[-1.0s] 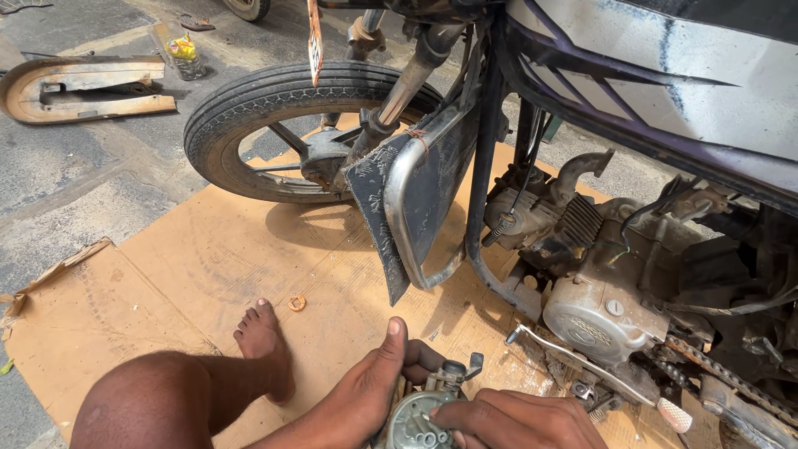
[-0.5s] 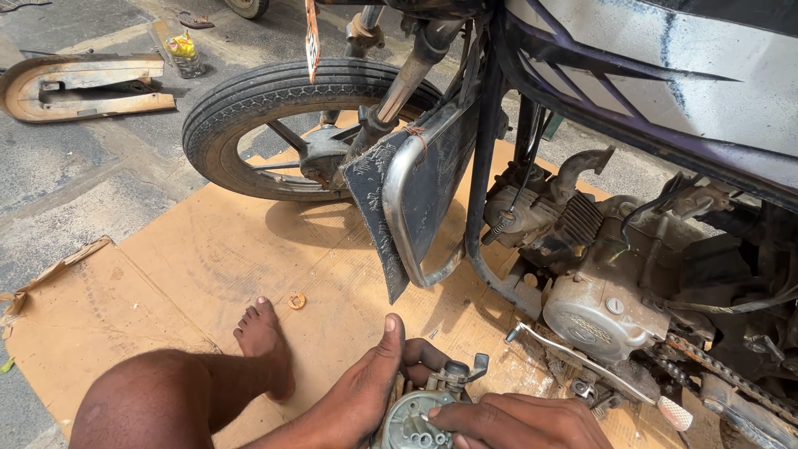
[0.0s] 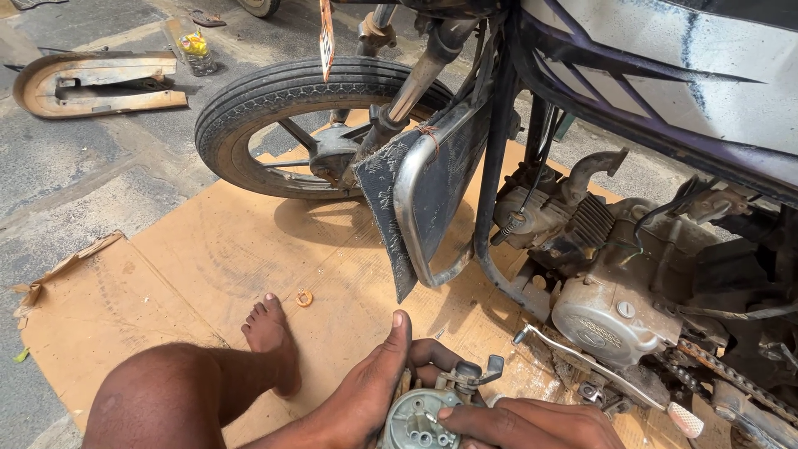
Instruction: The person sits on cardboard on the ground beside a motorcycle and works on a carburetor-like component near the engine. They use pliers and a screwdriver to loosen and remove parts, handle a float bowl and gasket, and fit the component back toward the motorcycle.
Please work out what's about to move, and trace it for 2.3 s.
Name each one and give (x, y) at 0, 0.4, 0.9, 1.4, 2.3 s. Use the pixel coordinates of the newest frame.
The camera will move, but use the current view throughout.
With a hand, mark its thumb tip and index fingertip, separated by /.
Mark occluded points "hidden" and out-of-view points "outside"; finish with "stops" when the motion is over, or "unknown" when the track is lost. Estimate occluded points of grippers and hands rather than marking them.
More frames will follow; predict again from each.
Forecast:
grey metal carburetor body: (425, 415) (435, 416) (419, 374) (437, 390) (380, 373)
left hand: (392, 311)/(450, 365) (405, 320)/(441, 370) (436, 334)/(418, 351) (453, 407)/(448, 341) (370, 312)/(385, 334)
right hand: (474, 447)/(451, 408) outside/(449, 420) (467, 385)/(477, 378) (471, 368)/(443, 360) (465, 367)/(466, 360)

